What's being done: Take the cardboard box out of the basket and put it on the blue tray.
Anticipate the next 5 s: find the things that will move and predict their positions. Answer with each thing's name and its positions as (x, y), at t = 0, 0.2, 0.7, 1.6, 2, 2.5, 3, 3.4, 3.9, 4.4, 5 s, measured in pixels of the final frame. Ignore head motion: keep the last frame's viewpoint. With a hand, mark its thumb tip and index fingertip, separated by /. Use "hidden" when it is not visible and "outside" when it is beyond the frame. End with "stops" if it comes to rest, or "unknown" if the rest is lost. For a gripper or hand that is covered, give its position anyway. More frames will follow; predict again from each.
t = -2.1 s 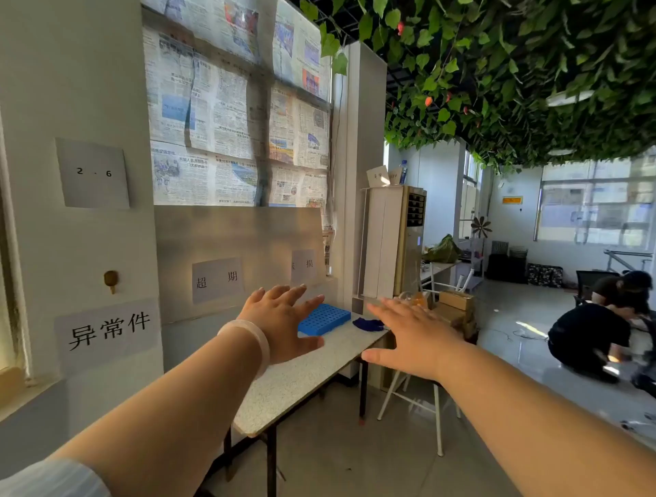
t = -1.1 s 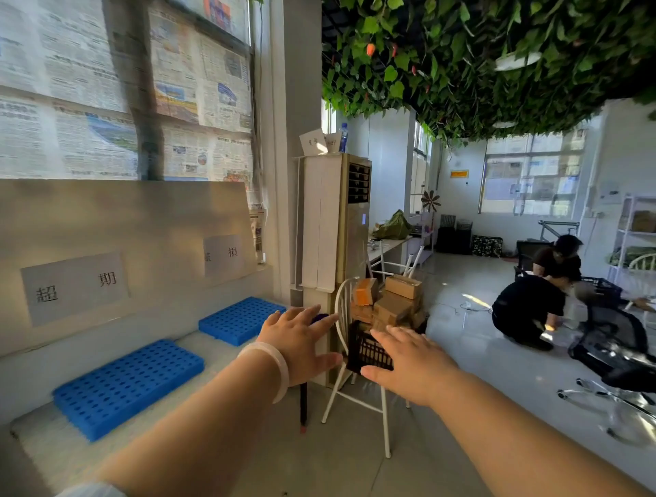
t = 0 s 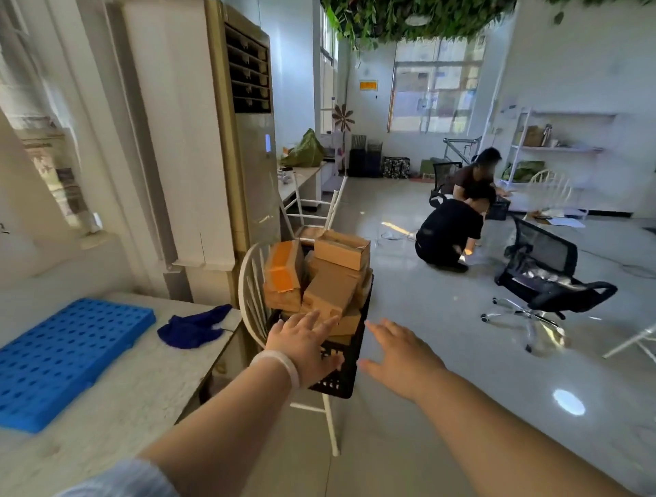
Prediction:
small flat cardboard box with blue note: (330, 292) (330, 292) (330, 292) (326, 283) (319, 263) (319, 256) (320, 261) (315, 271) (322, 309) (316, 289) (278, 309)
left hand: (343, 351)/(338, 309) (349, 320)/(341, 292) (344, 290)/(335, 270) (336, 283)/(316, 273) (342, 262)/(306, 263) (338, 259)/(308, 248) (327, 254)/(300, 256) (315, 266)/(293, 257) (319, 281)/(321, 263) (312, 265)/(277, 250) (272, 278)/(248, 275)
right hand: (357, 355)/(367, 313) (348, 323)/(355, 293) (343, 294)/(354, 281) (338, 280)/(349, 275) (342, 260)/(340, 251) (338, 254)/(331, 246) (330, 255)/(335, 237) (324, 264)/(330, 247) (329, 278)/(322, 254) (332, 263)/(338, 261) (302, 278)/(302, 276)

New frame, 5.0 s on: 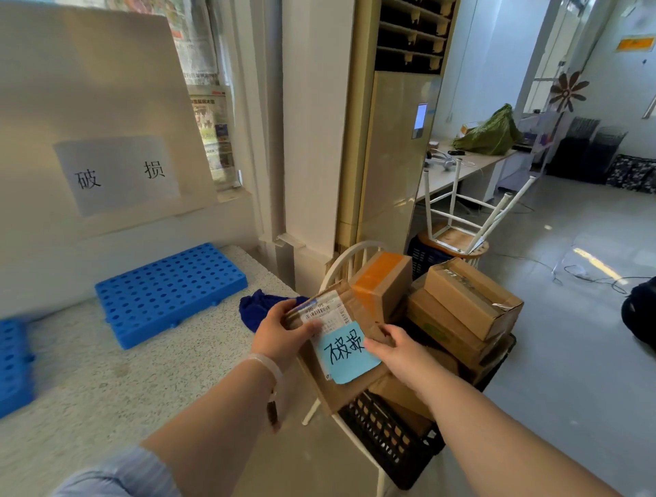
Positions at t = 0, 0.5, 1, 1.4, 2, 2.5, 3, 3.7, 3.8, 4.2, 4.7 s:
small flat cardboard box with blue note: (338, 346) (243, 315) (153, 287) (131, 282) (118, 274) (114, 270) (123, 277) stops
left hand: (320, 320)/(298, 300) (248, 329)/(217, 290) (149, 291)/(130, 271) (134, 291)/(104, 271) (127, 278)/(94, 274) (121, 282)/(92, 268) (134, 276)/(117, 254) (290, 271)/(291, 236) (309, 271)/(312, 237) (375, 277)/(373, 249) (385, 281)/(377, 265)
right hand: (366, 334)/(375, 325) (264, 307)/(280, 291) (160, 289)/(175, 264) (138, 283)/(149, 264) (127, 282)/(131, 263) (119, 277)/(126, 259) (140, 278)/(149, 251) (285, 275)/(302, 240) (306, 273)/(325, 240) (378, 274)/(407, 259) (385, 278)/(402, 275)

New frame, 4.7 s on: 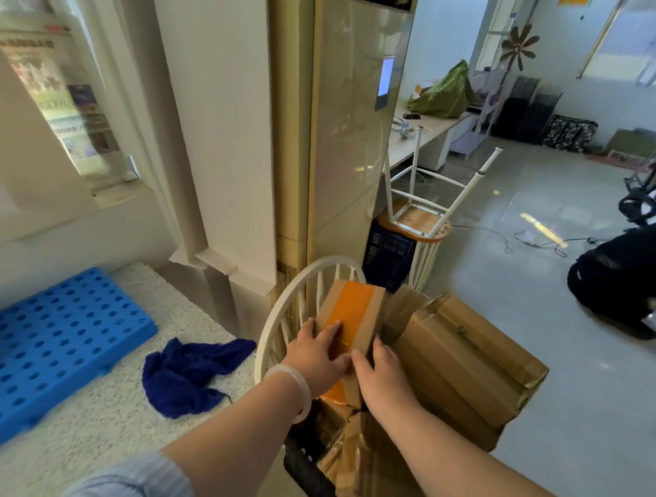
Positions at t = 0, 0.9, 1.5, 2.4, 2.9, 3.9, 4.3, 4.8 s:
cardboard box with orange tape: (346, 336) (241, 295) (131, 320) (76, 384) (80, 372) (54, 347) outside outside
left hand: (353, 351)/(339, 315) (189, 307)/(182, 283) (82, 348)/(47, 337) outside outside outside outside outside
right hand: (354, 344)/(376, 327) (220, 310)/(251, 281) (84, 339)/(100, 290) (54, 378)/(97, 312) (71, 340)/(105, 326) (54, 329)/(92, 320) outside/(11, 358) outside

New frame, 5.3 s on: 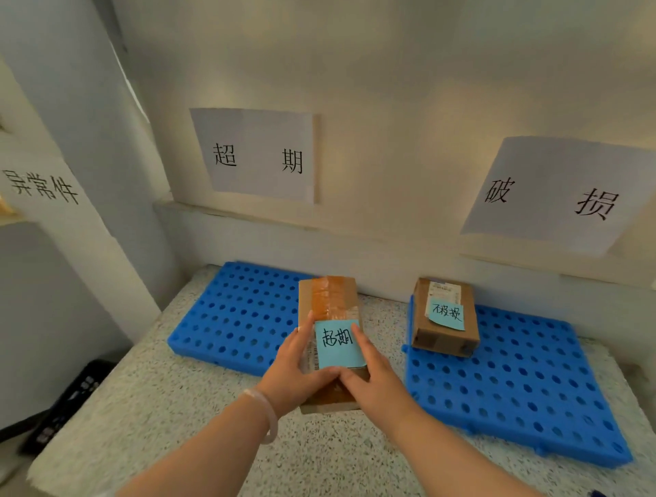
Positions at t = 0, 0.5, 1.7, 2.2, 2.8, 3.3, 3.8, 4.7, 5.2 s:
cardboard box with orange tape: (331, 341) (309, 325) (313, 290) stops
left hand: (341, 365)/(312, 308) (305, 339)/(298, 299) (311, 303)/(306, 269) (464, 496)/(470, 402) unknown
right hand: (338, 364)/(354, 320) (297, 356)/(327, 309) (296, 320)/(331, 282) (429, 495)/(498, 447) unknown

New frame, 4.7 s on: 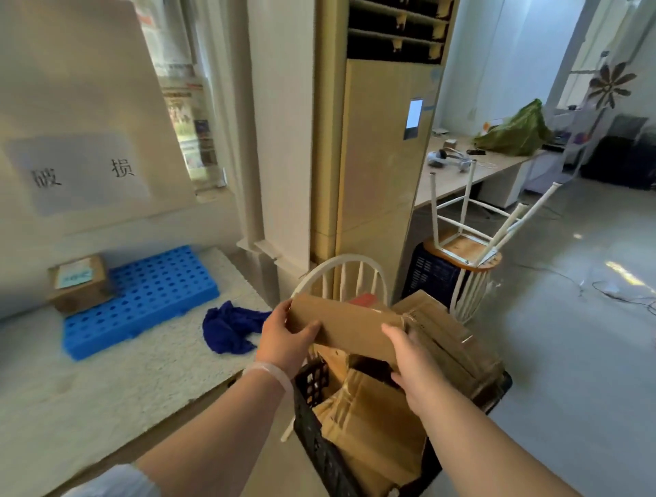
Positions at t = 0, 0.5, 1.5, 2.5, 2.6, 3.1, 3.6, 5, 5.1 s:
narrow cardboard box with clear tape: (346, 327) (227, 339) outside (140, 291) (145, 294) (144, 300) (143, 295) (134, 275) (134, 275)
left hand: (319, 319)/(295, 297) (171, 333)/(158, 318) outside (122, 290)/(100, 271) (129, 292)/(106, 273) (131, 300)/(112, 282) (129, 313)/(125, 294) (123, 286)/(114, 264) (124, 290)/(114, 264)
right hand: (384, 324)/(398, 323) (257, 328)/(280, 312) outside (134, 283)/(139, 263) (138, 284)/(143, 264) (132, 289)/(140, 270) (152, 335)/(146, 304) (113, 297)/(124, 266) (108, 302)/(124, 270)

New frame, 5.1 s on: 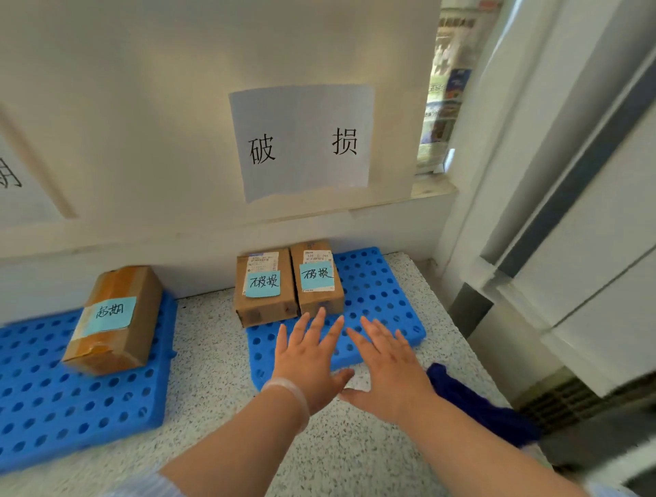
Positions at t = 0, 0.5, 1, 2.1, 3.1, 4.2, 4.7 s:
left hand: (353, 362)/(340, 310) outside outside outside outside outside outside
right hand: (336, 384)/(350, 321) outside outside outside unknown

